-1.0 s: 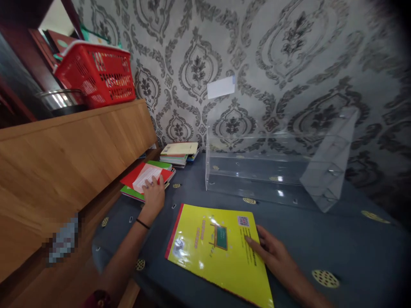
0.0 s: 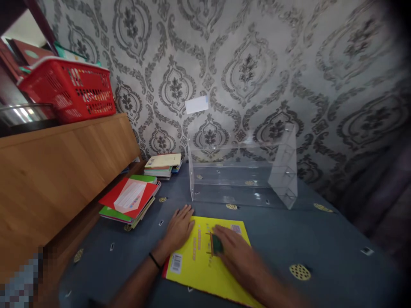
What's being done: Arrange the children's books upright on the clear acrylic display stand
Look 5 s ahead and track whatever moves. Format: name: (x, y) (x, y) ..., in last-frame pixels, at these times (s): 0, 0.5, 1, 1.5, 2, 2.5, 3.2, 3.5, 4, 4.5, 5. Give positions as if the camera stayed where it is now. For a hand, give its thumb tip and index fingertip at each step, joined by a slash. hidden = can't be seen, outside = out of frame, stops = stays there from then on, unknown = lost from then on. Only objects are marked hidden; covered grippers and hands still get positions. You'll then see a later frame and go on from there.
yellow children's workbook: (209, 252) (202, 249) (198, 246) (206, 230) stops
cream-covered book: (164, 160) (164, 160) (164, 160) (164, 160) (168, 153) (163, 161) (154, 149) (153, 149) (165, 159) (162, 161) (161, 161)
left hand: (192, 221)/(195, 211) (189, 221)/(193, 212) (183, 217)/(185, 209) (174, 168)/(172, 164) (172, 153)/(167, 156) (174, 165)/(173, 166) (155, 144)/(154, 147) (154, 143)/(153, 145) (172, 159)/(171, 158) (169, 167)/(167, 163) (173, 164)/(170, 163)
right hand: (222, 250)/(211, 234) (216, 235)/(214, 219) (211, 244)/(209, 227) (182, 239)/(180, 222) (181, 238)/(180, 222) (181, 230)/(178, 226) (181, 240)/(179, 222) stops

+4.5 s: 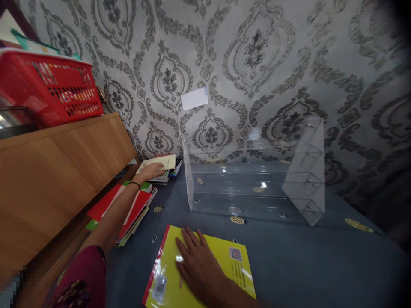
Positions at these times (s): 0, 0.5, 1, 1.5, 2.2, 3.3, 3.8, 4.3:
cream-covered book: (157, 163) (156, 164) (148, 153) (145, 149) (158, 152) (159, 165) (163, 153) (163, 149)
left hand: (164, 171)/(163, 167) (169, 167)/(165, 166) (145, 149)/(145, 151) (140, 142)/(141, 145) (156, 152)/(157, 151) (163, 184)/(167, 167) (153, 162)/(159, 154) (153, 157)/(159, 151)

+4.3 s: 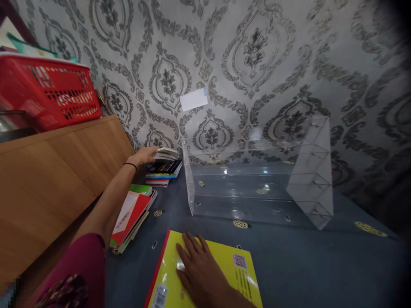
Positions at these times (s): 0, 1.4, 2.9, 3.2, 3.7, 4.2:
yellow children's workbook: (202, 274) (202, 274) (201, 298) outside outside outside
cream-covered book: (162, 151) (156, 171) stops
left hand: (152, 160)/(159, 153) (186, 234)/(189, 223) (179, 257)/(177, 232) (180, 257)/(180, 233) (180, 255)/(182, 234) (187, 269)/(189, 246)
right hand: (174, 269)/(174, 246) (179, 270)/(174, 243) (220, 298)/(219, 256) outside outside outside/(197, 270)

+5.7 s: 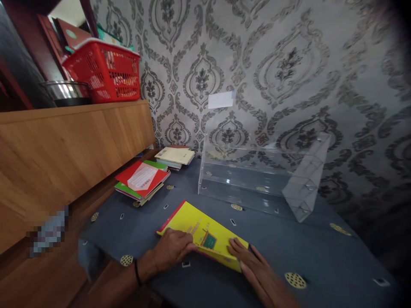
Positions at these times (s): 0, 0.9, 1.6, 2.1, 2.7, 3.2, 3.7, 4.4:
yellow children's workbook: (203, 234) (211, 214) (186, 242) (185, 243) (183, 241) (184, 241) (192, 232) (190, 231)
left hand: (197, 248)/(190, 248) (190, 191)/(193, 205) (185, 206)/(188, 209) (186, 208)/(188, 209) (186, 209)/(188, 209) (194, 209)/(190, 208) (219, 227)/(222, 219) (171, 195)/(176, 188)
right hand: (240, 268)/(225, 247) (239, 216)/(234, 220) (214, 258)/(227, 290) (197, 222)/(191, 212) (210, 236)/(206, 218) (218, 263)/(211, 247) (207, 237)/(210, 216) (184, 234)/(181, 216)

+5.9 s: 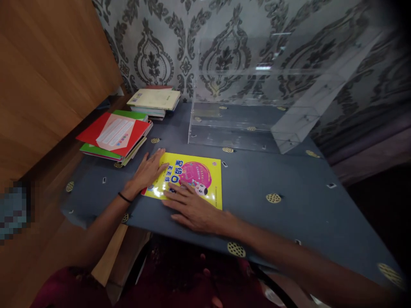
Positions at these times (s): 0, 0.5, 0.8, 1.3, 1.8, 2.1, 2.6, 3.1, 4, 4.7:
yellow children's workbook: (184, 180) (184, 180) (184, 180) (184, 179) (203, 187) (200, 186) (200, 186) (206, 192) stops
left hand: (167, 163)/(166, 150) (179, 169)/(177, 154) (188, 182)/(187, 166) (170, 167)/(169, 155) (183, 188)/(175, 189) (188, 166)/(190, 163) (188, 165)/(192, 161) (193, 177)/(193, 172) stops
right hand: (170, 218)/(161, 204) (204, 209)/(189, 198) (204, 208)/(189, 199) (204, 209)/(191, 199) (231, 174)/(220, 169) (206, 183)/(202, 170) (222, 174)/(225, 160) (226, 180)/(224, 167) (221, 214)/(223, 190) (233, 203)/(227, 184)

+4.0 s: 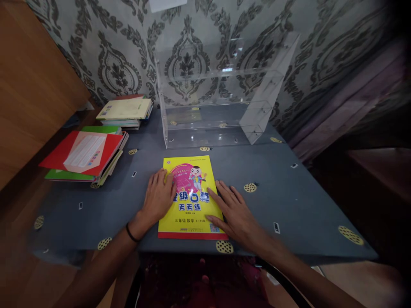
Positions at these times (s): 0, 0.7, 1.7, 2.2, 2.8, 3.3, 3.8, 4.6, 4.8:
yellow children's workbook: (190, 195) (191, 196) (185, 196) (191, 194) (196, 191) (210, 142) (201, 191) stops
left hand: (174, 184)/(174, 178) (175, 184)/(174, 177) (193, 169)/(197, 177) (193, 174)/(193, 180) (177, 169)/(179, 168) (174, 155)/(182, 148) (171, 195)/(185, 194) (169, 194)/(183, 193) (169, 194)/(182, 192)
right hand: (207, 214)/(204, 190) (214, 202)/(206, 184) (199, 182)/(192, 166) (205, 175)/(194, 167) (211, 171)/(201, 168) (255, 140)/(233, 132) (220, 203)/(202, 196) (208, 169)/(205, 155) (200, 186)/(190, 171)

